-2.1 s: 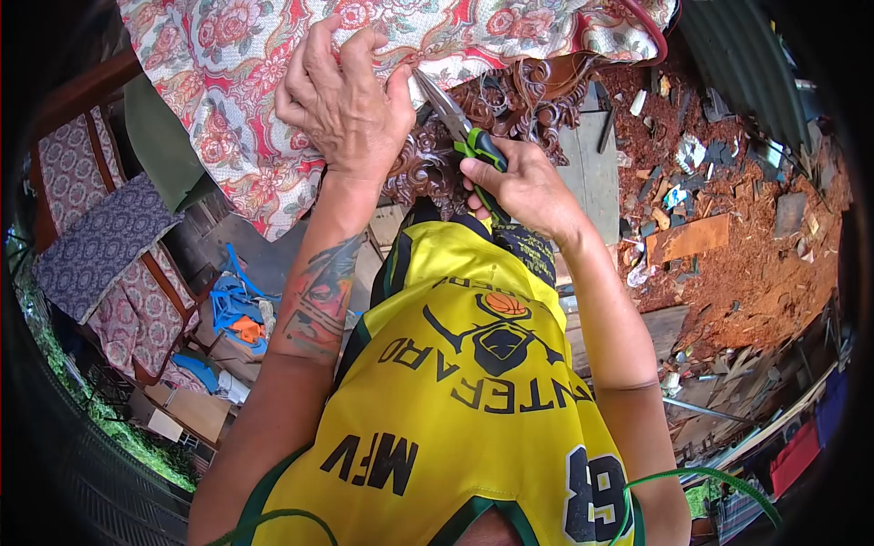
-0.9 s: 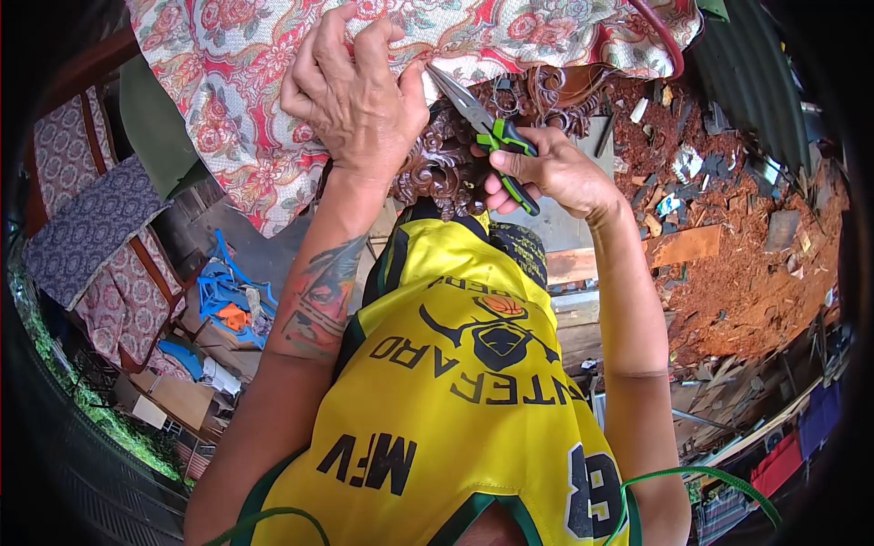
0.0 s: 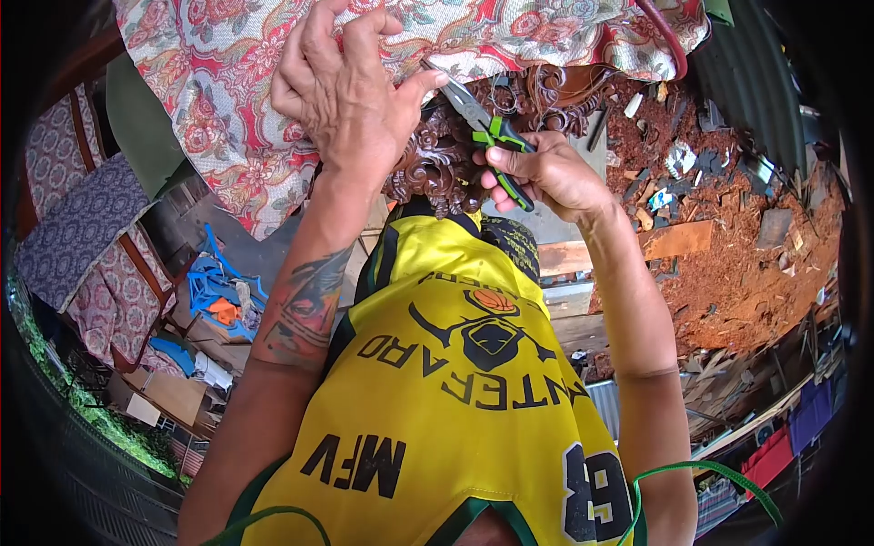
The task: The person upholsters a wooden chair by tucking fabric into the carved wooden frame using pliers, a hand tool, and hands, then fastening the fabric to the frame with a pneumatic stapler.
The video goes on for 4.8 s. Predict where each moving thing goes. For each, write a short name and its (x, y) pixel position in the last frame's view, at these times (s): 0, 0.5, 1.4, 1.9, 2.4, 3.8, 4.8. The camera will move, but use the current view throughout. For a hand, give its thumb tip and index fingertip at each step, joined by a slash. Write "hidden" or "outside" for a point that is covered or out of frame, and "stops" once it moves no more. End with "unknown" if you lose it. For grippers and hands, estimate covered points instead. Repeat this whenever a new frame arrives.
green and black long-nose pliers: (492, 130) (483, 133) (503, 102) (494, 109) (498, 105) hidden outside
red and white floral fabric: (307, 38) (307, 38) (307, 38) (307, 38) (307, 38) (307, 38) outside
left hand: (428, 68)/(397, 25) (415, 83)/(386, 28) (400, 76)/(397, 26) (400, 75)/(399, 23) (399, 76)/(398, 24) (433, 237)/(449, 208) (348, 52)/(409, 16)
right hand: (486, 152)/(482, 161) (461, 147)/(475, 177) (530, 146)/(541, 132) (497, 151)/(518, 143) (498, 156)/(519, 150) unknown

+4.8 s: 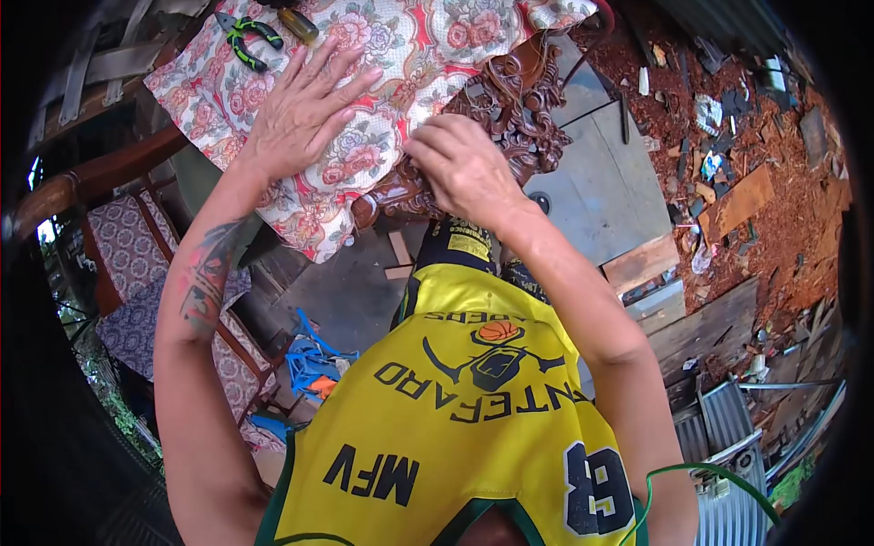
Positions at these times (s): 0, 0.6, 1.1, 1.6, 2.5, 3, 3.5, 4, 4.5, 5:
red and white floral fabric: (335, 61) (342, 62) (337, 62) (339, 58) (335, 61) (345, 49) stops
left hand: (346, 107)/(374, 68) (383, 98)/(424, 74) (392, 108)/(409, 92) (390, 107)/(407, 100) (392, 106)/(411, 104) (392, 102)/(411, 101) (389, 100)/(413, 98) (391, 102)/(409, 94) (392, 107)/(418, 87) (391, 98)/(413, 86)
right hand: (431, 166)/(414, 142) (427, 136)/(414, 105) (425, 126)/(414, 95) (444, 108)/(459, 102) (414, 143)/(426, 148) (415, 135)/(426, 125) (436, 119)/(436, 122) (439, 105)/(442, 109) (443, 102)/(442, 101) (434, 113)/(434, 115)

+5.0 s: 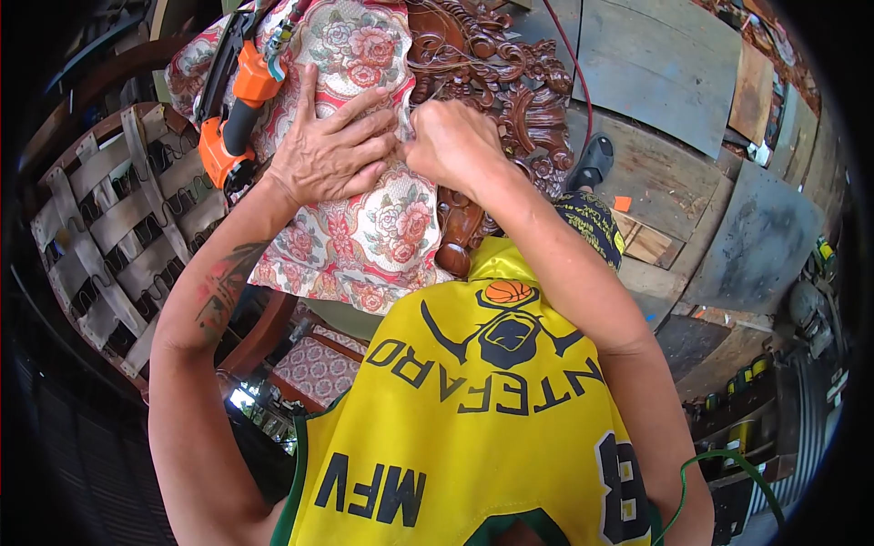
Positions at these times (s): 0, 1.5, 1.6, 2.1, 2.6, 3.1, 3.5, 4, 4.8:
screwdriver with amber handle: (263, 174) (263, 174) (263, 174) (263, 174) (263, 174) (263, 174) (250, 180) (198, 232) (493, 207)
right hand: (422, 143)/(428, 141) (462, 70)/(471, 77) (465, 57)/(474, 63) (397, 69)/(414, 69) (499, 126)/(506, 131) (326, 141)/(325, 134) (245, 207)/(246, 201) (205, 243)/(215, 233) (492, 238)/(487, 206)

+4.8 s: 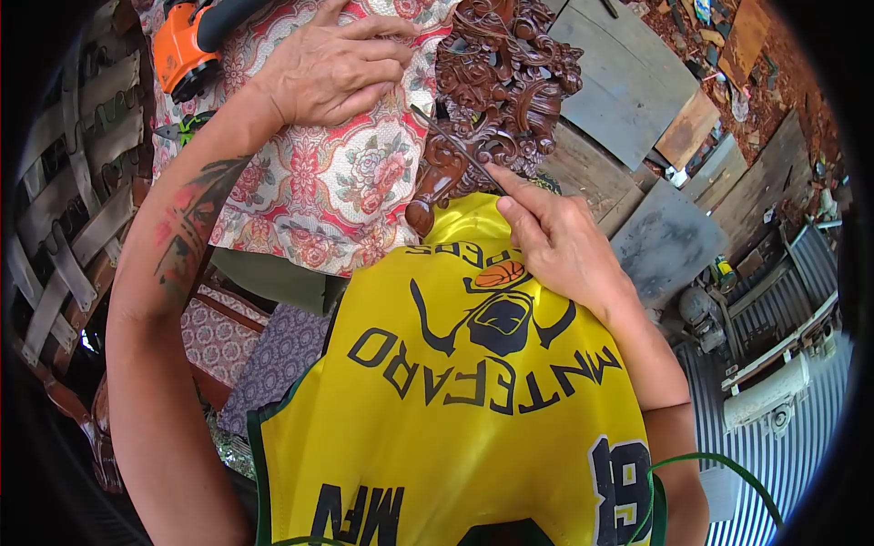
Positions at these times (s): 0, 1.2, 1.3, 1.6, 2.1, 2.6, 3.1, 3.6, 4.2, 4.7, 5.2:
screwdriver with amber handle: (488, 173) (476, 169) (477, 172) (470, 174) (484, 164) (483, 162) (484, 165) (483, 162) (502, 172) (472, 170) (476, 174)
left hand: (385, 87)/(387, 79) (387, 86)/(382, 81) (387, 86)/(380, 81) (389, 89)/(378, 81) (388, 94)/(382, 83) (388, 97)/(391, 82) (381, 98)/(392, 81) (377, 90)/(400, 77) (378, 93)/(394, 85) (373, 127)/(386, 114) (376, 122)/(389, 111)
right hand: (507, 204)/(497, 172) (490, 213)/(477, 170) (490, 215)/(477, 172) (484, 219)/(472, 173) (514, 192)/(503, 189) (510, 186)/(485, 172) (515, 190)/(507, 202) (523, 178)/(493, 160) (534, 191)/(514, 168) (509, 189)/(486, 149) (515, 185)/(491, 152)

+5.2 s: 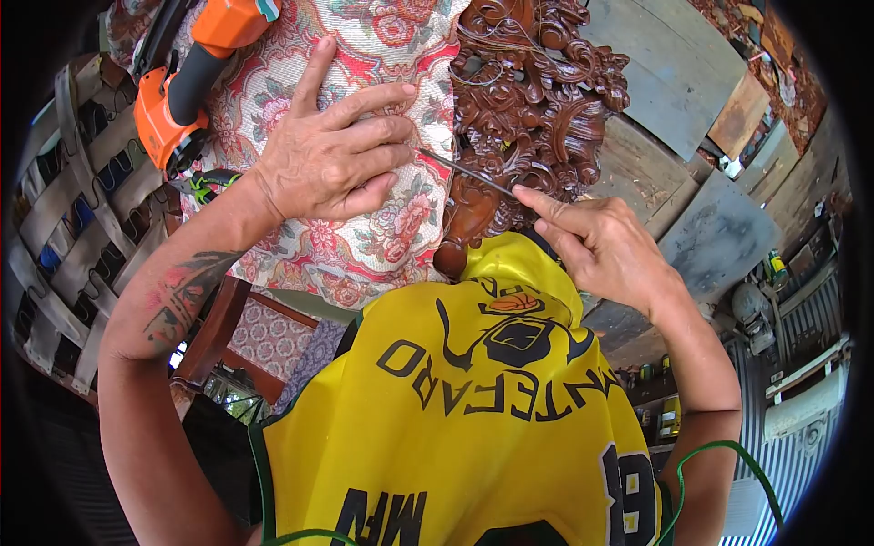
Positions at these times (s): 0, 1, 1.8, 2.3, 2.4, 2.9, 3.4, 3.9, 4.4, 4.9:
green and black long-nose pliers: (205, 184) (205, 184) (205, 184) (205, 184) (205, 184) (193, 187) (136, 241) (542, 185) (589, 128) (516, 188)
screwdriver with amber handle: (513, 197) (515, 196) (517, 211) (540, 166) (347, 137) (242, 130) stops
left hand: (385, 170)/(400, 154) (384, 173)/(400, 154) (387, 175)/(396, 156) (383, 180)/(391, 157) (368, 201)/(400, 149) (246, 141)/(274, 105) (384, 175)/(389, 152) (386, 172)/(391, 155) stops
right hand: (550, 231)/(521, 193) (538, 209)/(541, 226) (537, 208)/(497, 205) (495, 212)/(454, 181) (254, 209)/(197, 187) (201, 227)/(197, 219) (128, 302)/(142, 242) (541, 210)/(556, 226) (581, 153)/(554, 147) (517, 218)/(537, 225)

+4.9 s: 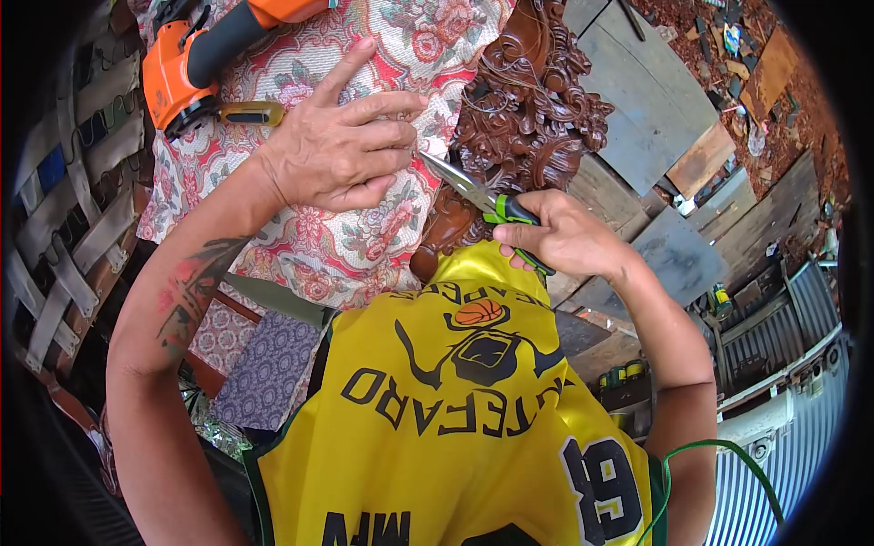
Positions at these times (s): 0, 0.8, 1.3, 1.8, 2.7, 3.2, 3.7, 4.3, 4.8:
green and black long-nose pliers: (494, 206) (497, 180) (494, 187) (493, 163) (501, 130) (793, 269) (164, 218) (204, 144) (204, 144)
left hand: (382, 171)/(397, 158) (388, 175)/(394, 158) (378, 172)/(390, 162) (384, 183)/(405, 172) (388, 192)/(394, 177) (380, 180)/(396, 169) (333, 61)/(386, 71) (387, 181)/(410, 163) (384, 170)/(409, 152)
right hand: (495, 233)/(510, 241) (487, 199)/(512, 213) (473, 215)/(508, 236) (524, 192)/(529, 180) (526, 138)/(523, 125) (754, 286)/(758, 265) (184, 255)/(177, 207) (477, 151)/(487, 148) (443, 162)/(457, 149)

